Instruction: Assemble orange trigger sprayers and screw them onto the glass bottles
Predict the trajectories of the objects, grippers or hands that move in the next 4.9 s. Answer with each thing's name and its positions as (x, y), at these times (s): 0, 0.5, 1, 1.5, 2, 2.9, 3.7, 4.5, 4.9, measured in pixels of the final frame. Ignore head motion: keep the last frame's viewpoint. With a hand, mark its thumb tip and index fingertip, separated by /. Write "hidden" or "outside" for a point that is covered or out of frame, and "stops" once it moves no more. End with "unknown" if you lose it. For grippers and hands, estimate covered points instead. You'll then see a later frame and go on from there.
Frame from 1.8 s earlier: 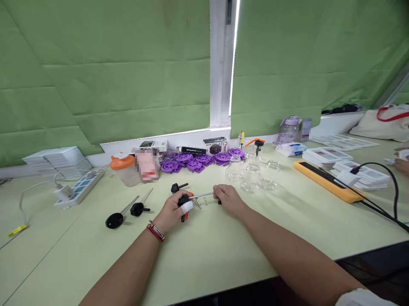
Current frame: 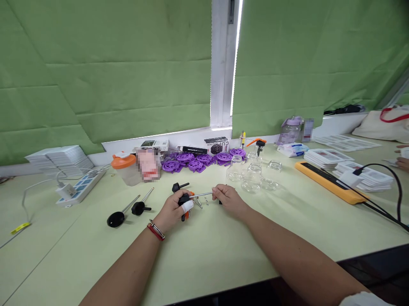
black sprayer head with tube: (184, 199) (182, 198) (164, 201) (147, 203) stops
black sprayer head with tube: (176, 187) (176, 187) (176, 187) (176, 187) (167, 194) (182, 193) (174, 196) (178, 199) (179, 199)
left hand: (195, 202)/(193, 197) (190, 200)/(189, 195) (153, 197)/(150, 197) (170, 196)/(180, 185) (160, 199)/(169, 197) (180, 197)/(187, 189) (183, 193)/(181, 194) (187, 195)/(186, 198) (188, 195)/(186, 199)
right hand: (213, 188)/(214, 200) (213, 189)/(212, 199) (207, 200)/(201, 201) (201, 197)/(202, 203) (203, 197)/(202, 203) (203, 194)/(199, 197) (209, 187)/(209, 186) (209, 189)/(209, 191) (209, 188)/(213, 195)

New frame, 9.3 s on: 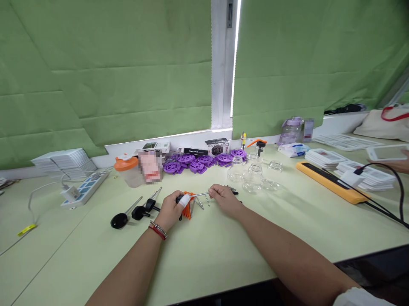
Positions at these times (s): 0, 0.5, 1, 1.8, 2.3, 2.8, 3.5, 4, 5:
black sprayer head with tube: (180, 199) (181, 199) (162, 196) (160, 200) stops
bunch of orange triggers: (187, 209) (187, 209) (187, 209) (187, 209) (185, 196) (186, 195) stops
left hand: (189, 196)/(188, 201) (191, 200)/(187, 196) (166, 194)/(160, 197) (171, 194)/(164, 191) (204, 217)/(207, 197) (206, 215)/(209, 198) (209, 211)/(214, 198) (209, 213)/(216, 201) (222, 211)/(220, 194)
right hand: (209, 190)/(212, 198) (209, 190)/(211, 198) (215, 184)/(210, 189) (220, 179)/(215, 184) (226, 176)/(222, 183) (218, 187)/(218, 184) (214, 194)/(216, 186) (216, 196)/(217, 187) (221, 194)/(222, 186)

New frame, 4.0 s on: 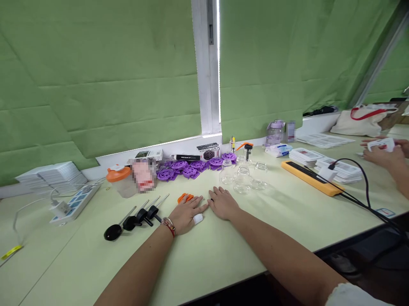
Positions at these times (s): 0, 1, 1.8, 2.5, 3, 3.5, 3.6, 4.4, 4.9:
bunch of orange triggers: (184, 198) (182, 200) (183, 195) (185, 188) (183, 187) (184, 192) stops
black L-shaped plunger: hidden hidden hidden hidden hidden hidden (199, 238) (208, 234) (208, 234)
left hand: (203, 217)/(209, 204) (215, 214)/(213, 197) (204, 210)/(208, 199) (202, 199)/(205, 190) (192, 196)/(198, 188) (190, 207)/(194, 196) (186, 206)/(189, 196) (195, 226)/(195, 225) (192, 230)/(195, 225)
right hand: (209, 199)/(210, 191) (214, 197)/(215, 190) (214, 198)/(215, 190) (206, 205)/(207, 196) (191, 224)/(191, 210) (189, 225)/(189, 211) (189, 222)/(189, 209) (206, 213)/(202, 215) (207, 211)/(202, 214)

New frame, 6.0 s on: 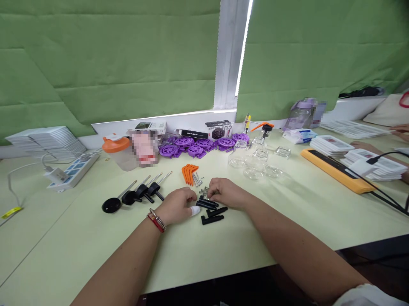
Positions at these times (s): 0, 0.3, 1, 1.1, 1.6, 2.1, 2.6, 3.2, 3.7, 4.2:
black L-shaped plunger: (212, 219) (212, 219) (212, 219) (212, 219) (210, 220) (197, 191) (198, 192) (196, 197) stops
left hand: (199, 208)/(196, 204) (197, 205)/(195, 205) (205, 217)/(201, 210) (208, 229)/(204, 216) (203, 224)/(202, 218) (201, 195)/(198, 185) (204, 196)/(202, 196) (202, 201)/(200, 204) stops
right hand: (212, 199)/(208, 200) (211, 199)/(207, 199) (211, 197)/(207, 200) (211, 197)/(208, 200) (211, 193)/(210, 195) (204, 196)/(204, 198) (204, 190)/(204, 192) (201, 194)/(201, 196) (202, 194)/(200, 195) (212, 179)/(210, 180)

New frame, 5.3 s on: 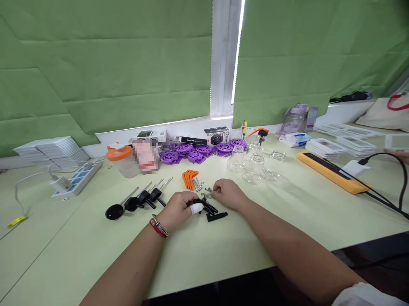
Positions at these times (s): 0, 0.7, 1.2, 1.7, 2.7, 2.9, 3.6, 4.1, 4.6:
left hand: (202, 206)/(199, 208) (202, 206)/(198, 208) (202, 206)/(198, 209) (202, 206)/(198, 208) (203, 207)/(203, 207) (204, 207)/(203, 207) (205, 208)/(207, 206) stops
right hand: (213, 192)/(215, 194) (218, 190)/(214, 191) (218, 188)/(213, 187) (220, 190)/(219, 191) (215, 187)/(210, 185) (212, 189)/(207, 187) (208, 194)/(201, 191) (208, 202)/(194, 189) (208, 201)/(196, 194)

